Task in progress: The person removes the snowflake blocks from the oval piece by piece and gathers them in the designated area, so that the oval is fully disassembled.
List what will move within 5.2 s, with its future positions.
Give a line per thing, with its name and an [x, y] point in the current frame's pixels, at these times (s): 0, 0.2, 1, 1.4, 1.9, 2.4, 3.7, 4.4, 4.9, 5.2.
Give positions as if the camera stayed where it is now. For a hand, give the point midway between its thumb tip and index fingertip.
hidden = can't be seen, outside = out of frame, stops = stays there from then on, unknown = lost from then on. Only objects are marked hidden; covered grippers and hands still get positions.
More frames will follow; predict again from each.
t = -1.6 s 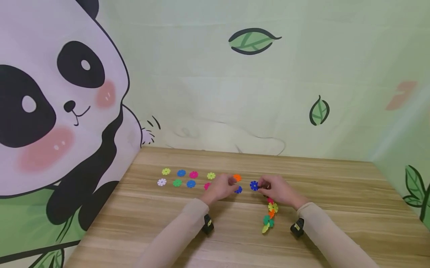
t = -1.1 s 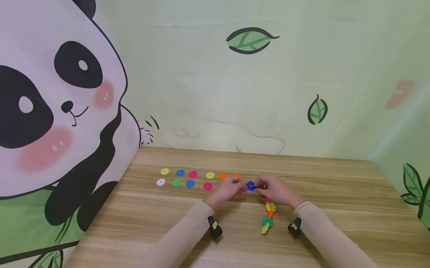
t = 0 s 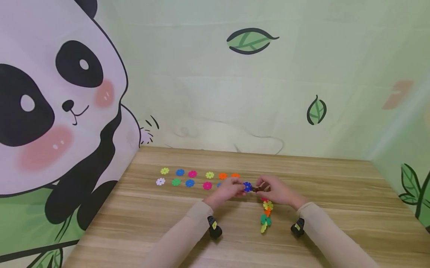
dark blue snowflake block: [247, 187] [247, 187] [245, 188] [244, 187] [235, 184] [212, 185] [163, 193] [159, 195] stops
left hand: [241, 182] [241, 183] [242, 183] [240, 182] [233, 180] [211, 180] [166, 187] [161, 189] [165, 186] [181, 181]

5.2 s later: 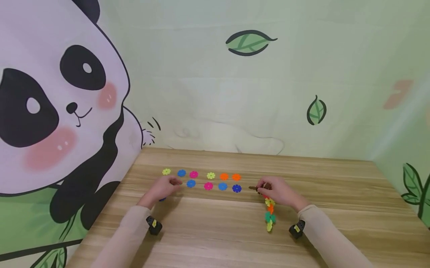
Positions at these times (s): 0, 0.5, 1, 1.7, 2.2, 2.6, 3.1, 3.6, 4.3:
brown snowflake block: [253, 188] [251, 189] [249, 189] [247, 188] [244, 187] stops
brown snowflake block: hidden [257, 191] [255, 190] [254, 189] [252, 188] stops
pink snowflake block: hidden [264, 198] [263, 198] [262, 198] [257, 190] stops
left hand: [182, 181] [214, 181] [234, 183] [242, 185] stops

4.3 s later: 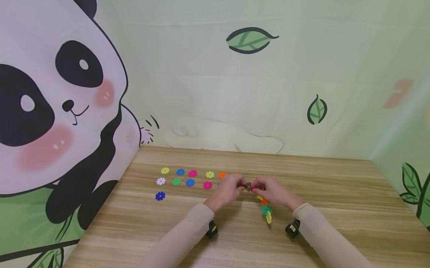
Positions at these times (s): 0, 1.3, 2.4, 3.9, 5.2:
brown snowflake block: [241, 185] [209, 177] [177, 187] [175, 192] [175, 193]
left hand: [241, 183] [209, 174] [180, 184] [179, 186] [230, 181]

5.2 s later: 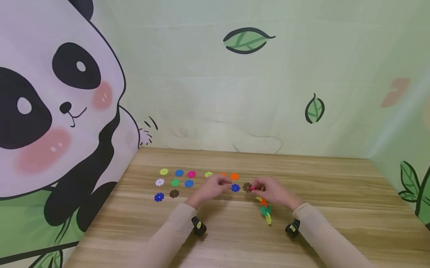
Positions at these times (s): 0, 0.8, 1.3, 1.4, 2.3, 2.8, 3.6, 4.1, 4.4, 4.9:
brown snowflake block: [247, 188] [245, 189] [242, 189] [242, 189] [240, 191] [240, 191] [237, 188] [225, 184] [217, 183] [206, 186]
left hand: [228, 181] [240, 182] [238, 183] [238, 183] [239, 183] [238, 184] [235, 183] [225, 179] [218, 180] [207, 183]

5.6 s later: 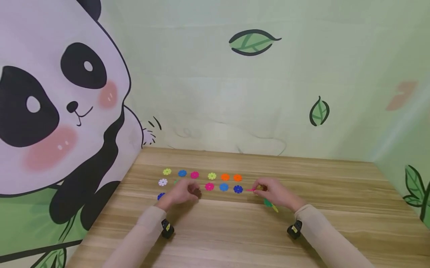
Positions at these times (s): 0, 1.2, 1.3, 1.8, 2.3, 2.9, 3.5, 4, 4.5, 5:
chain of multicolored snowflake blocks: [267, 201] [267, 200] [268, 200] [267, 200] [266, 201] [264, 201] [263, 200] [260, 194] stops
pink snowflake block: [252, 190] [251, 190] [251, 189] [251, 189] [249, 189] [246, 189] [245, 187] stops
left hand: [197, 189] [200, 183] [203, 183] [218, 184] [232, 184] [242, 187] stops

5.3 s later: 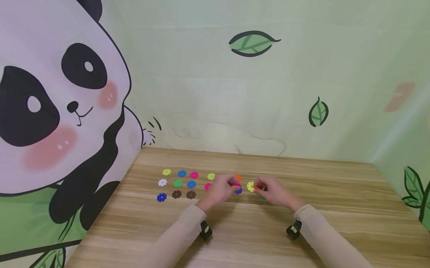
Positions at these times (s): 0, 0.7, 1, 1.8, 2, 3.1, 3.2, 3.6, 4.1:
pink snowflake block: [236, 186] [217, 184] [211, 189] [207, 196] [207, 196] [207, 201] [207, 201] hidden hidden
left hand: [235, 183] [219, 180] [212, 184] [206, 190] [206, 190] [224, 182] [227, 182] [235, 183] [240, 183]

